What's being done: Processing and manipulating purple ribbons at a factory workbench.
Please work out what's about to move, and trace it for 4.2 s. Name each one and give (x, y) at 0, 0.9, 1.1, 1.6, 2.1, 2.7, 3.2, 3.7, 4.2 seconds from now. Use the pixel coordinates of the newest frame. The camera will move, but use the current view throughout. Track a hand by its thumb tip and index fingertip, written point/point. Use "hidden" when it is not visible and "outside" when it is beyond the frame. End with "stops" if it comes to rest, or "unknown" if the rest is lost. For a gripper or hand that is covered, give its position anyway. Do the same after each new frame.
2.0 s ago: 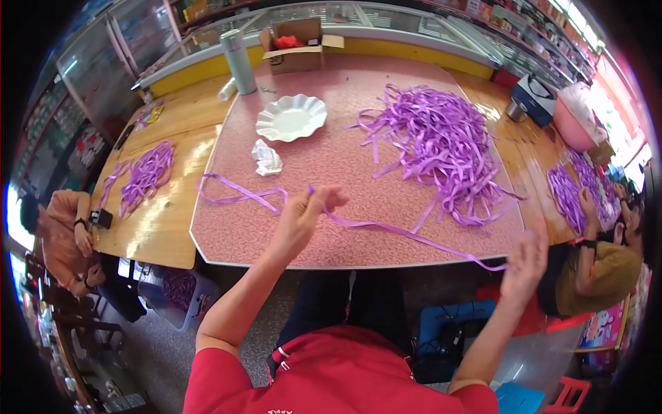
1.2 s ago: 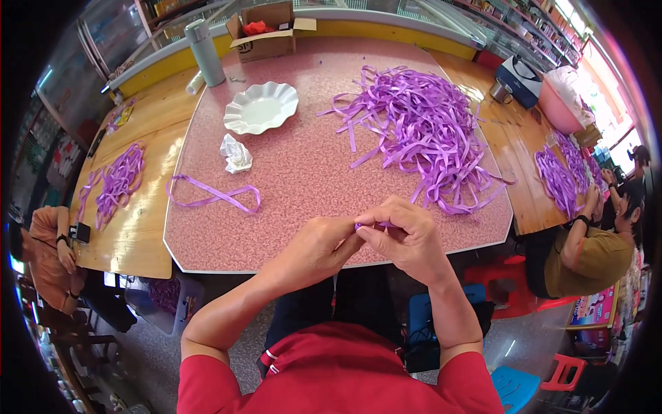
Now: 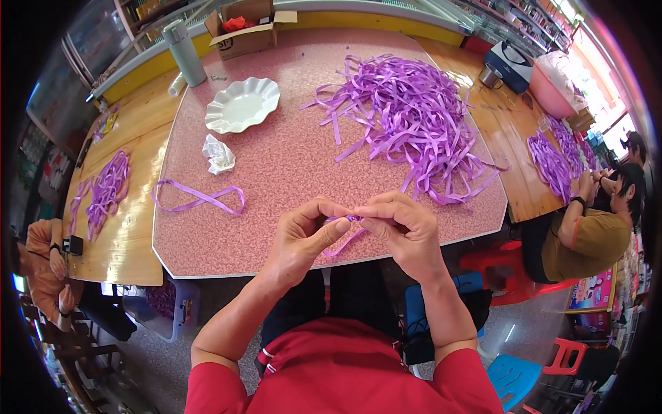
purple ribbon: (349, 233) (350, 218) (353, 215) (346, 216) (345, 214) (347, 221) (353, 237) (346, 227) (344, 224)
left hand: (348, 223)/(350, 216) (348, 227)/(347, 222) (350, 224)/(350, 217) (344, 220)/(347, 217) (344, 223)/(343, 218) (341, 216)/(338, 211) (336, 215)/(333, 206) (341, 222)/(337, 217) (340, 226)/(336, 218)
right hand: (366, 225)/(361, 213) (361, 220)/(358, 212) (362, 216)/(360, 207) (361, 217)/(356, 208) (355, 217)/(354, 210) (351, 210)/(347, 205) (347, 211)/(343, 202) (351, 221)/(350, 209) (350, 228)/(348, 215)

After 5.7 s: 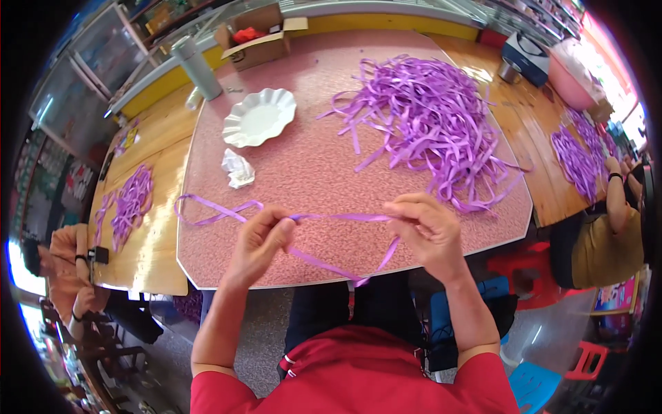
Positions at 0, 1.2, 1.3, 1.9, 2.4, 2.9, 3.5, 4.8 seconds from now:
purple ribbon: (346, 217) (275, 199) stops
purple ribbon: hidden hidden hidden (465, 90) (510, 66) (396, 179) (371, 201) (352, 238)
left hand: (291, 224)/(296, 223) (340, 242)/(347, 224) (342, 243)/(350, 226) (337, 235)/(343, 223) (320, 219)/(325, 205) (275, 144)/(262, 130) (357, 197)/(355, 213) (340, 238)/(339, 242)
right hand: (393, 225)/(389, 208) (461, 113)/(468, 116) (461, 112)/(468, 114) (462, 82)/(465, 84) outside (367, 179)/(370, 176) (370, 202)/(369, 196) (355, 241)/(350, 232)

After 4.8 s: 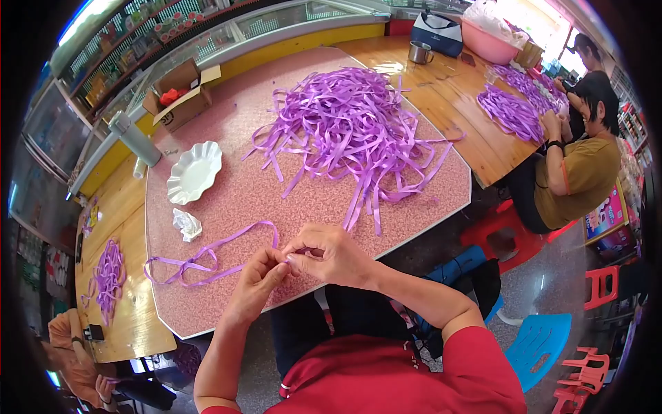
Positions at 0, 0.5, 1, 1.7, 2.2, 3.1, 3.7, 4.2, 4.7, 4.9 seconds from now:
purple ribbon: (293, 258) (282, 244) (283, 244) (282, 247) (284, 239) (289, 237) (288, 236) (292, 239) (298, 238) (300, 237)
left hand: (283, 261)/(285, 265) (273, 252)/(268, 252) (283, 259)/(280, 255) (268, 245)/(278, 243) (281, 245)/(279, 240) (285, 244)/(276, 239) (283, 243)/(277, 243) (287, 244)/(281, 241) (293, 245)/(287, 241) (292, 245)/(289, 240)
right hand: (294, 259)/(288, 253) (290, 249)/(288, 246) (283, 243)/(284, 248) (295, 246)/(283, 246) (292, 242)/(289, 237) (293, 234)/(293, 238) (295, 238)/(291, 237) (297, 243)/(294, 238) (303, 241)/(300, 236) (302, 241)/(301, 234)

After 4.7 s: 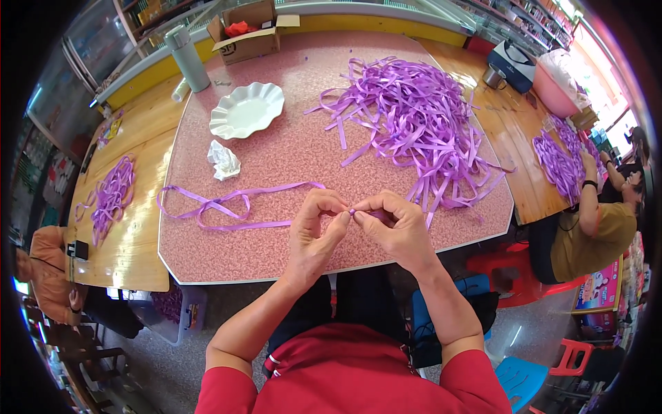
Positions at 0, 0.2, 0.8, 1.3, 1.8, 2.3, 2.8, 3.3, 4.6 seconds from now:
purple ribbon: (355, 212) (358, 212) (365, 216) (361, 225) (317, 243) (346, 242) (424, 174) (405, 175) (339, 217)
left hand: (347, 218)/(343, 212) (347, 217)/(346, 212) (345, 218)/(344, 215) (341, 212)/(339, 211) (304, 247)/(298, 255) (334, 255)/(324, 246) (363, 192)/(368, 194) (295, 176)/(297, 179) (321, 206)/(325, 233)
right hand: (358, 217)/(357, 210) (359, 217)/(359, 210) (359, 221)/(359, 214) (357, 226)/(355, 219) (330, 248)/(335, 243) (364, 240)/(358, 231) (527, 150)/(502, 153) (517, 162)/(503, 170) (344, 222)/(340, 211)

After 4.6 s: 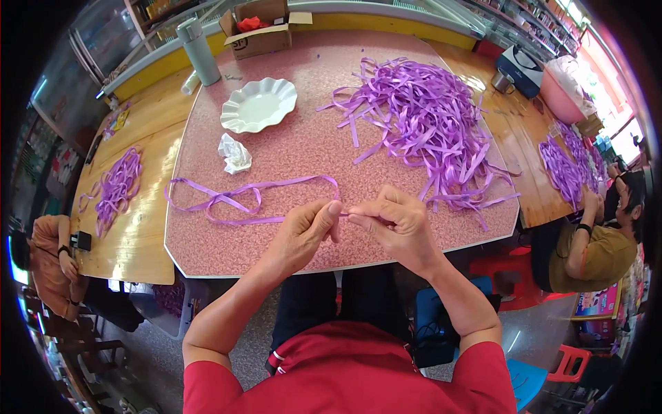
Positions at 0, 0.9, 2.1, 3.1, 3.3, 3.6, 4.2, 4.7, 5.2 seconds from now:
purple ribbon: (352, 214) (353, 218) (344, 223) (349, 208) (346, 209) (349, 214) (344, 211) (348, 214) (325, 234)
left hand: (335, 203)/(337, 229) (337, 227)/(332, 228) (336, 205)/(342, 210) (341, 210)/(329, 196) (338, 214)/(328, 202) (337, 218)/(343, 210) (339, 214)/(333, 209) (345, 220)/(341, 201) (311, 238)/(313, 233)
right hand: (357, 219)/(353, 208) (362, 208)/(361, 209) (354, 222)/(356, 216) (353, 208)/(354, 204) (352, 208)/(350, 210) (357, 207)/(353, 214) (352, 213)/(347, 207) (354, 216)/(350, 212) (338, 235)/(344, 231)

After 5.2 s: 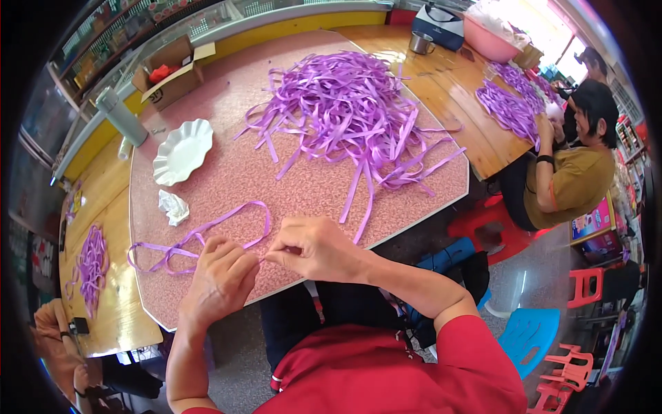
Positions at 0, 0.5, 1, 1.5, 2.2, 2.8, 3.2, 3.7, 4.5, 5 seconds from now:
purple ribbon: (264, 259) (329, 244) (339, 222) (333, 254) (294, 221) (304, 227) (295, 236) (287, 236) (334, 213) (315, 227)
left hand: (254, 266)/(253, 261) (230, 280)/(223, 262) (289, 239)/(288, 211) (327, 241)/(329, 248) (144, 271)/(149, 281) (183, 263)/(188, 259) (377, 251)/(385, 205) (348, 228)/(379, 197) (206, 220)/(232, 200) (185, 227)/(209, 213)
right hand: (274, 256)/(280, 251) (362, 195)/(358, 187) (399, 173)/(396, 162) (349, 239)/(338, 231) (395, 187)/(395, 184) (411, 210)/(409, 204) (384, 257)/(382, 250) (360, 246)/(363, 231) (495, 194)/(487, 185) (492, 158)/(483, 146)

